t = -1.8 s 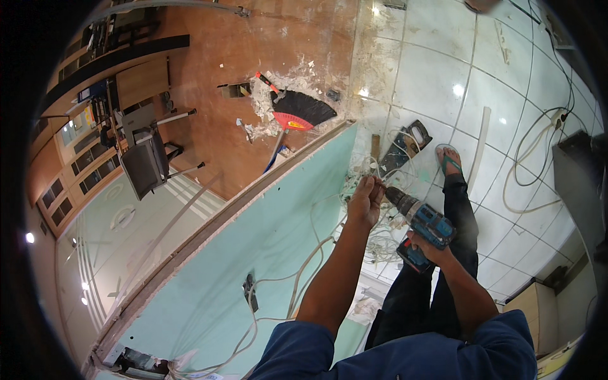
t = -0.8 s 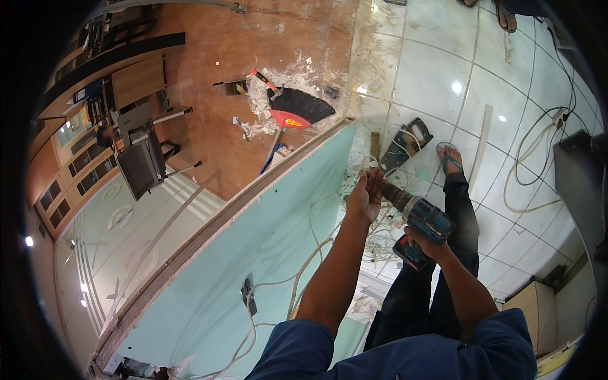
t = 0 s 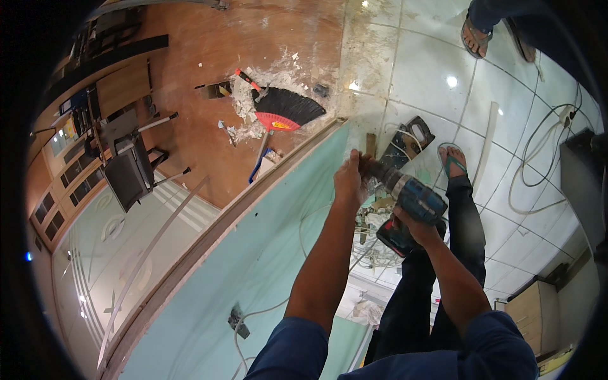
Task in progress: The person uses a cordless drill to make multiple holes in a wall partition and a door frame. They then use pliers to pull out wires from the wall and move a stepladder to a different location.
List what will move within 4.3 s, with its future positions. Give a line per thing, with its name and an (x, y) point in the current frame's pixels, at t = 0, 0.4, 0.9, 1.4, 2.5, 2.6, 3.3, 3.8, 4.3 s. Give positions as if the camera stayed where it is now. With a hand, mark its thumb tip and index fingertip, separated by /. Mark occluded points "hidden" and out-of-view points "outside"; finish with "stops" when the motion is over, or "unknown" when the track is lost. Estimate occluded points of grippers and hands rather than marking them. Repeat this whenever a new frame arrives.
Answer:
blue cordless drill: (413, 198) (402, 154) (386, 155) (385, 154) (382, 150) (382, 149) (381, 148) (406, 146) (462, 149)
left hand: (352, 151)/(362, 153) (350, 132)/(336, 131) (332, 145)/(316, 137) (330, 146)/(317, 142) (330, 145)/(318, 141) (330, 145)/(318, 141) (330, 146)/(317, 141) (329, 142)/(326, 136) (385, 170)/(381, 162)
right hand: (395, 209)/(396, 212) (392, 160)/(388, 161) (375, 160)/(375, 164) (373, 161)/(372, 165) (368, 157)/(369, 162) (367, 157)/(369, 163) (367, 155)/(368, 160) (392, 154)/(394, 159) (451, 154)/(446, 155)

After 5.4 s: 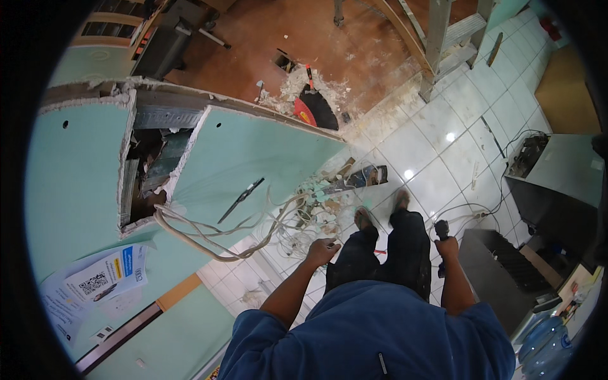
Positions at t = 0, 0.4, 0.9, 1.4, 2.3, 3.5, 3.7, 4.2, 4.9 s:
blue cordless drill: (442, 234) (415, 214) (393, 250) (387, 266) (381, 237) (358, 107) (346, 100) (387, 126) (417, 155)
hand saw with wooden handle: (359, 180) (359, 180) (359, 180) (365, 192) (458, 179) (427, 69) (393, 49) (362, 52) (364, 88)
left hand: (341, 246)/(334, 240) (379, 213)/(387, 225) (396, 248)/(395, 249) (391, 266)/(390, 267) (376, 227)/(376, 230) (369, 103)/(349, 112) (362, 99)/(340, 113) (396, 112)/(394, 142) (421, 142)/(426, 167)
right hand: (438, 242)/(443, 244) (425, 223)/(424, 207) (399, 206)/(392, 206) (384, 181)/(382, 178) (469, 209)/(471, 210) (443, 73)/(451, 75) (410, 47)/(410, 41) (370, 38)/(367, 36) (366, 70)/(362, 66)

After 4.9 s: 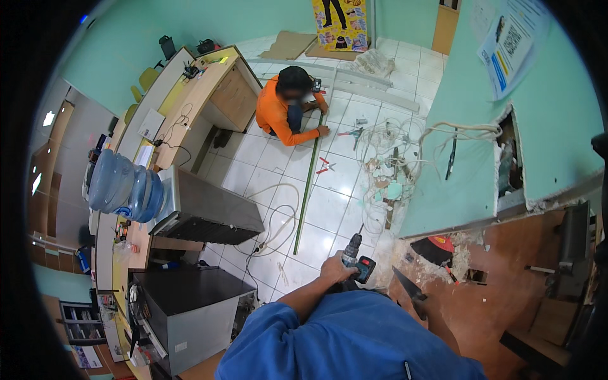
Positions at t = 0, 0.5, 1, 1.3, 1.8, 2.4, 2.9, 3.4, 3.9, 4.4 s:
blue cordless drill: (353, 260) (319, 246) (322, 252) (341, 262) (366, 272) (378, 268) (423, 286) (438, 298) (467, 310) (487, 327)
hand saw with wooden handle: (409, 287) (390, 265) (408, 282) (432, 293) (453, 320) (452, 329) (486, 312) (499, 292) (515, 259) (496, 255)
left hand: (357, 271)/(342, 256) (325, 253)/(312, 246) (328, 258)/(313, 249) (343, 273)/(330, 262) (363, 285)/(355, 271) (373, 280)/(371, 263) (424, 300)/(414, 286) (443, 308)/(429, 299) (469, 309)/(461, 314) (492, 323)/(483, 326)
right hand: (415, 300)/(419, 302) (399, 284)/(406, 283) (419, 299)/(422, 297) (444, 312)/(445, 312) (449, 331)/(450, 332) (450, 343)/(451, 344) (494, 326)/(494, 325) (514, 306)/(513, 302) (530, 261)/(529, 258) (518, 258)/(515, 255)

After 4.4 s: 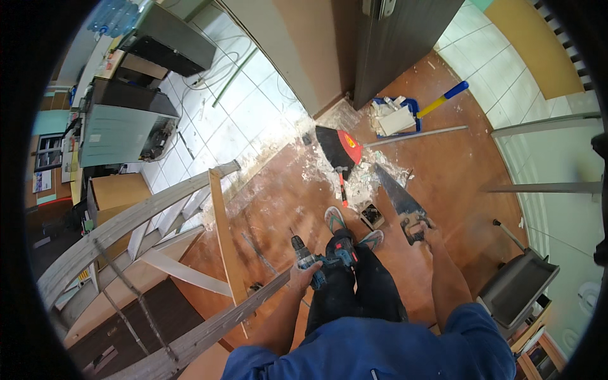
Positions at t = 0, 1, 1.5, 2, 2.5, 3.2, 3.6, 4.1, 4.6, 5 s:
blue cordless drill: (313, 263) (336, 236) (349, 205) (371, 194) (402, 191) (394, 193) (392, 199) (389, 202) (394, 208) (401, 212)
hand saw with wooden handle: (401, 201) (380, 175) (382, 164) stops
left hand: (320, 263)/(312, 259) (342, 240)/(335, 237) (354, 207)/(350, 203) (351, 219)/(339, 211) (344, 273)/(335, 265) (338, 270)/(329, 264) (335, 271)/(329, 262) (358, 248)/(349, 229) (393, 217)/(390, 201) (397, 227)/(395, 207)
right hand: (422, 223)/(423, 219) (398, 199)/(400, 197) (370, 217)/(369, 202) (383, 205)/(386, 195) (392, 207)/(396, 203) (384, 203)/(390, 201) (386, 209)/(394, 205) (385, 212)/(393, 205) (386, 220)/(390, 211) (393, 216)/(392, 212)

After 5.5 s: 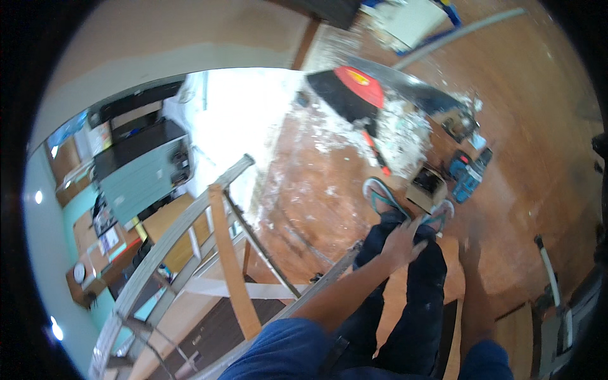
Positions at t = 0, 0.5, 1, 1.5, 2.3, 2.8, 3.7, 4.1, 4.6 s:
left hand: (424, 243)/(417, 216) (350, 343)/(346, 330) (319, 359)/(311, 335) outside outside outside outside outside outside
right hand: (461, 242)/(469, 232) (465, 292)/(461, 297) (431, 299)/(438, 288) (342, 335)/(353, 320) (359, 339)/(371, 328) (418, 344)/(427, 334) (426, 359)/(441, 343) (423, 358)/(439, 345) (412, 363)/(430, 349)

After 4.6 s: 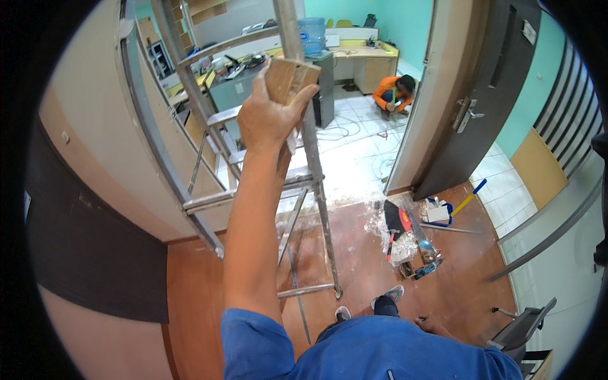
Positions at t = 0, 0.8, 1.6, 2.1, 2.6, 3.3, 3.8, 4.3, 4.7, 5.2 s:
aluminium stepladder: (237, 128) (237, 128) (237, 128) (237, 128) (269, 95) (192, 160) (155, 103) (136, 74) (98, 83) (68, 122)
wooden plank: (287, 128) (290, 125) (286, 124) (287, 120) (278, 107) (152, 222) (152, 213) hidden hidden hidden
left hand: (318, 92)/(266, 72) (321, 92)/(267, 73) (319, 94)/(268, 75) (311, 91)/(266, 78) (264, 85)/(247, 101) (108, 195)/(115, 182) (117, 209)/(143, 196) (110, 245)/(118, 228) (92, 261)/(99, 241) (76, 279)/(82, 256)
right hand: (414, 320)/(419, 318) (414, 316)/(418, 313) (398, 294)/(402, 293) (366, 261)/(368, 250) (329, 242)/(319, 235) (262, 290)/(261, 278) (289, 167)/(288, 170) (279, 133)/(274, 153) (289, 161)/(286, 189) (288, 197)/(278, 227)

